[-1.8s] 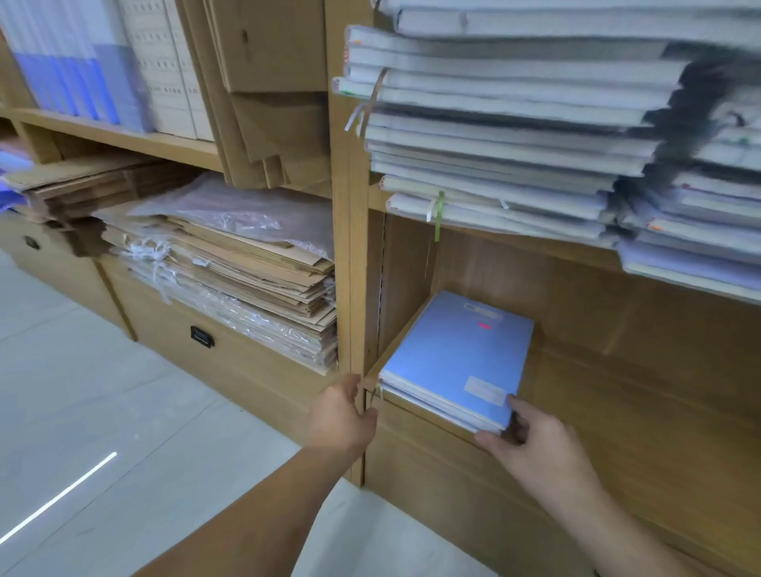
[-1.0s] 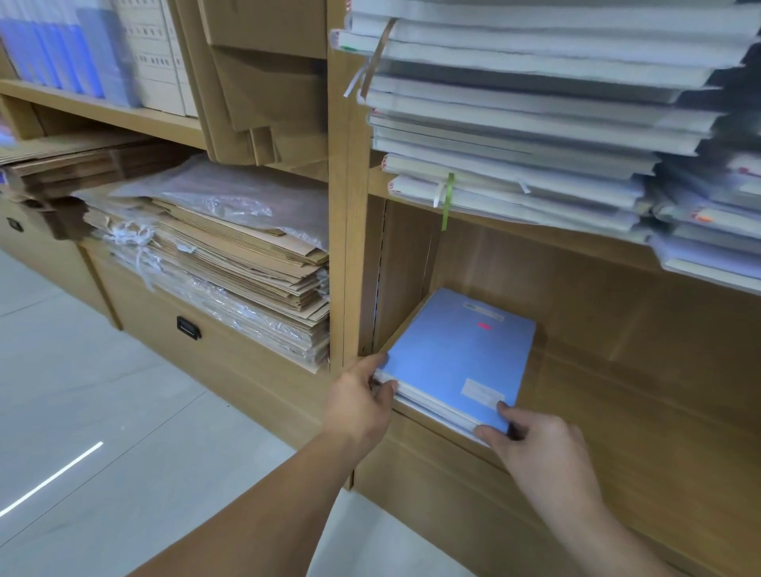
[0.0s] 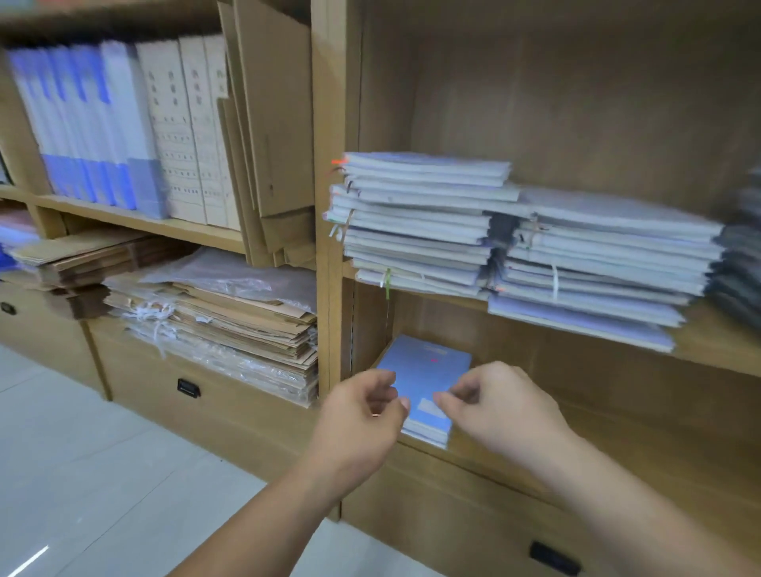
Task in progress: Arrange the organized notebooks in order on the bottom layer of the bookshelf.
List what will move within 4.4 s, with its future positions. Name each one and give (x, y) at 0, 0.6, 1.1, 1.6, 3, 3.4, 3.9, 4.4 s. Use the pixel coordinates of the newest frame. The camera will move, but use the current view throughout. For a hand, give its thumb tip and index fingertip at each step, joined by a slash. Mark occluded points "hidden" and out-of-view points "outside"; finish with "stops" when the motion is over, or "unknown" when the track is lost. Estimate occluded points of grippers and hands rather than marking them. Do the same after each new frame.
sky-cover Ncounter Encourage notebook stack: (428, 169) (428, 169) (430, 163) (437, 164) (503, 409) (531, 524) (547, 489) (543, 464)
left hand: (403, 396)/(391, 372) (408, 168)/(414, 163) (351, 138)/(340, 172) (383, 138)/(368, 172) (428, 459)/(375, 338) (479, 516)/(441, 419) (518, 456)/(487, 421) (514, 450)/(488, 427)
right hand: (435, 390)/(454, 408) (548, 185)/(543, 206) (485, 119)/(494, 172) (487, 137)/(498, 171) (578, 465)/(718, 342) (590, 572)/(630, 470) (603, 501)/(606, 466) (591, 482)/(592, 451)

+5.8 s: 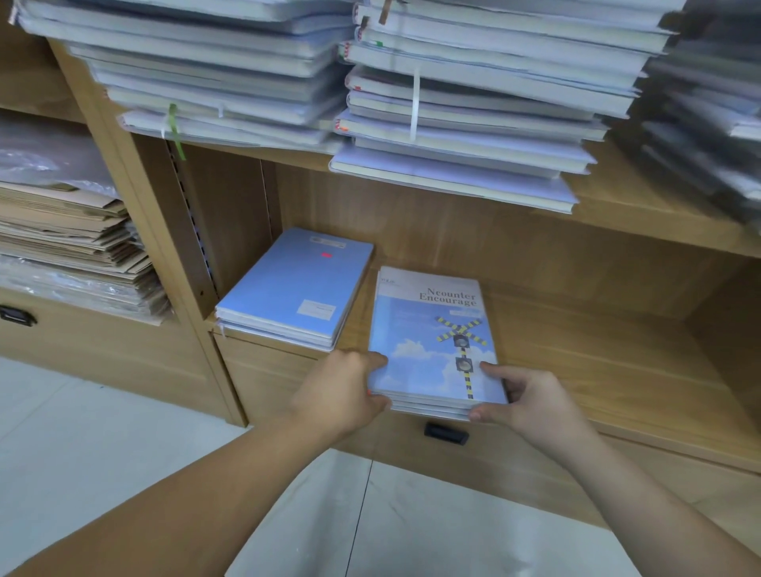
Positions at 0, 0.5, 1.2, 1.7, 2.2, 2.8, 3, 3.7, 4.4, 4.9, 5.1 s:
sky-cover Ncounter Encourage notebook stack: (433, 341) (433, 341) (432, 342) (424, 320) (418, 313) stops
pale Prose Poet notebook stack: (190, 14) (190, 14) (190, 14) (190, 14) (190, 14) (190, 14) (190, 14) (190, 14) (190, 14) (190, 14) outside
left hand: (390, 395)/(389, 361) (377, 401)/(378, 363) (371, 396)/(384, 355) (362, 362)/(367, 332) (360, 364)/(361, 347) (365, 352)/(359, 319) (362, 349)/(359, 315) (357, 371)/(357, 363) (201, 4)/outside outside outside
right hand: (468, 422)/(481, 371) (466, 439)/(484, 365) (466, 423)/(481, 356) (450, 396)/(466, 339) (440, 385)/(463, 331) (439, 380)/(461, 331) (441, 381)/(462, 335) (457, 376)/(470, 364) outside outside outside

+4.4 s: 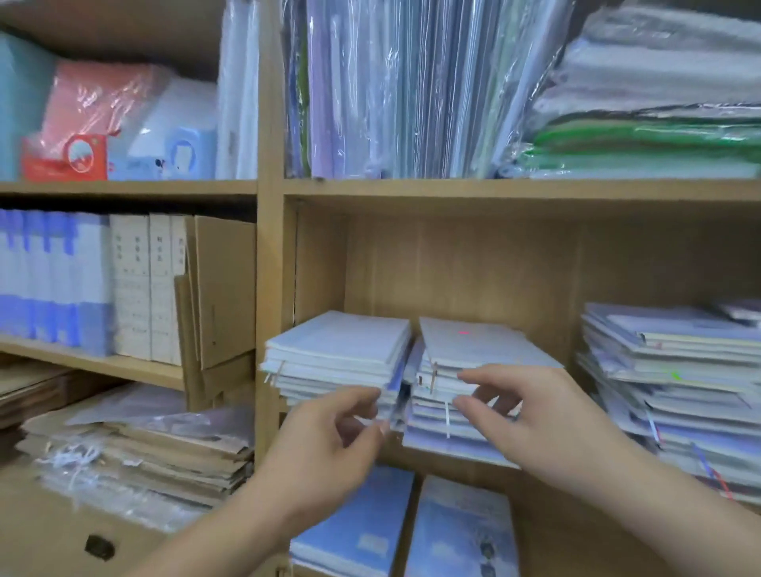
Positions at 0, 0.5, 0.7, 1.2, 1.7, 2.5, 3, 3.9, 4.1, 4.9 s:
pale Prose Poet notebook stack: (337, 347) (337, 347) (341, 345) (348, 369) (352, 397) outside outside outside outside outside
left hand: (382, 425)/(383, 397) (278, 327)/(279, 346) (282, 330)/(280, 352) (288, 355)/(288, 377) (289, 443)/(276, 355) outside outside/(539, 576) outside outside outside
right hand: (457, 401)/(453, 382) (346, 364)/(368, 341) (333, 381)/(357, 338) (358, 381)/(382, 365) (403, 426)/(414, 359) outside outside outside outside outside

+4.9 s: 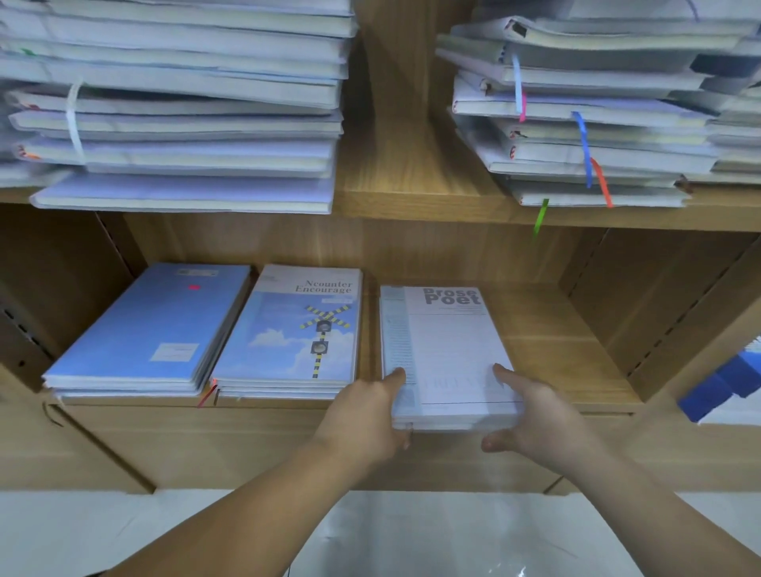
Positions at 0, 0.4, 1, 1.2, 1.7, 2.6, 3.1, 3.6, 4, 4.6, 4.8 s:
pale Prose Poet notebook stack: (446, 355) (438, 341) (435, 334) (436, 334) (437, 333) hidden hidden hidden hidden hidden hidden
grid-cover Good Fortune notebook stack: (172, 18) (172, 18) (172, 18) (172, 18) (172, 18) (172, 18) outside outside (200, 84) (338, 506) (405, 482)
left hand: (409, 430)/(405, 369) (393, 403)/(395, 349) (376, 399)/(392, 353) (372, 398)/(393, 354) (374, 395)/(394, 354) (67, 336)/(47, 268) outside outside outside outside/(179, 431) (298, 547)/(290, 401)
right hand: (476, 442)/(493, 359) (464, 413)/(486, 351) (462, 397)/(485, 346) (461, 401)/(486, 348) (460, 401)/(485, 351) (108, 229)/(211, 241) outside outside (291, 32)/(331, 6) outside/(529, 348) outside/(586, 384)

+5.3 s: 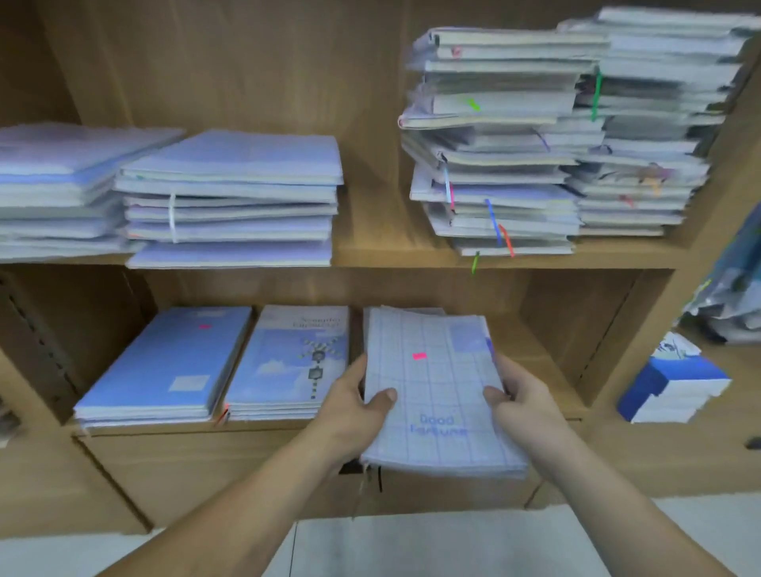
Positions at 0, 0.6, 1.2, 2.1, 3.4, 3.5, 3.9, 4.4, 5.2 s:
pale Prose Poet notebook stack: (404, 310) (404, 310) (404, 310) (415, 349) (406, 355) stops
grid-cover Good Fortune notebook stack: (438, 390) (535, 406) (534, 407) (523, 395) (519, 390) stops
left hand: (392, 389)/(393, 359) (510, 394)/(500, 379) (503, 391)/(489, 375) (457, 393)/(456, 358) (499, 446)/(491, 431) (504, 448)/(494, 420) (504, 440)/(485, 419) (499, 425)/(483, 416) (496, 449)/(492, 407)
right hand: (493, 394)/(470, 368) (583, 404)/(578, 384) (576, 429)/(583, 405) (544, 438)/(563, 394) (560, 462)/(565, 411) (558, 472)/(561, 412) (562, 458)/(570, 418) (569, 443)/(576, 418) (561, 461)/(570, 414)

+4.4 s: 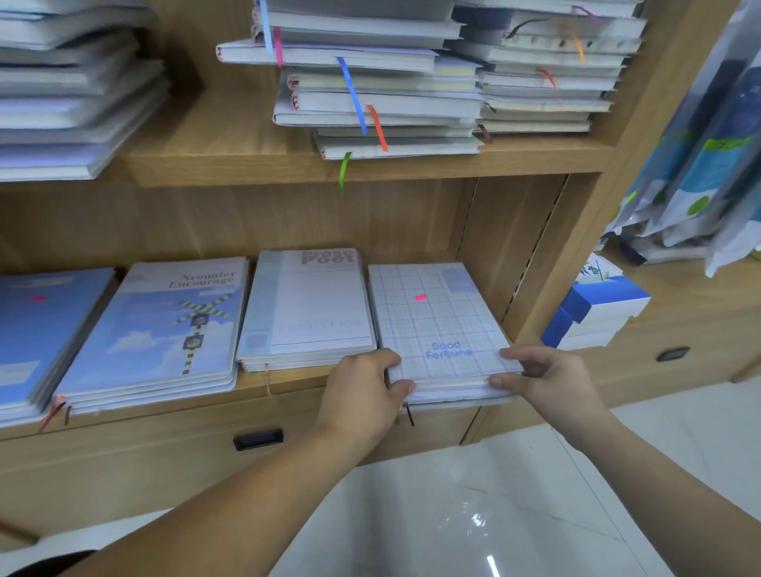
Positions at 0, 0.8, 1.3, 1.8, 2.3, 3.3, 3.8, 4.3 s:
grid-cover Good Fortune notebook stack: (438, 331) (440, 333) (440, 332) (438, 320) (436, 305) (431, 298) stops
left hand: (411, 376)/(396, 368) (411, 403)/(406, 356) (402, 398)/(406, 350) (402, 379)/(407, 333) (389, 370)/(382, 380) (393, 359)/(385, 378) (407, 343)/(392, 355) (401, 341)/(388, 358)
right hand: (490, 384)/(498, 357) (482, 404)/(492, 352) (483, 404)/(493, 349) (494, 383)/(493, 334) (482, 363)/(507, 354) (478, 345)/(491, 344) (475, 340)/(493, 319) (477, 333)/(494, 325)

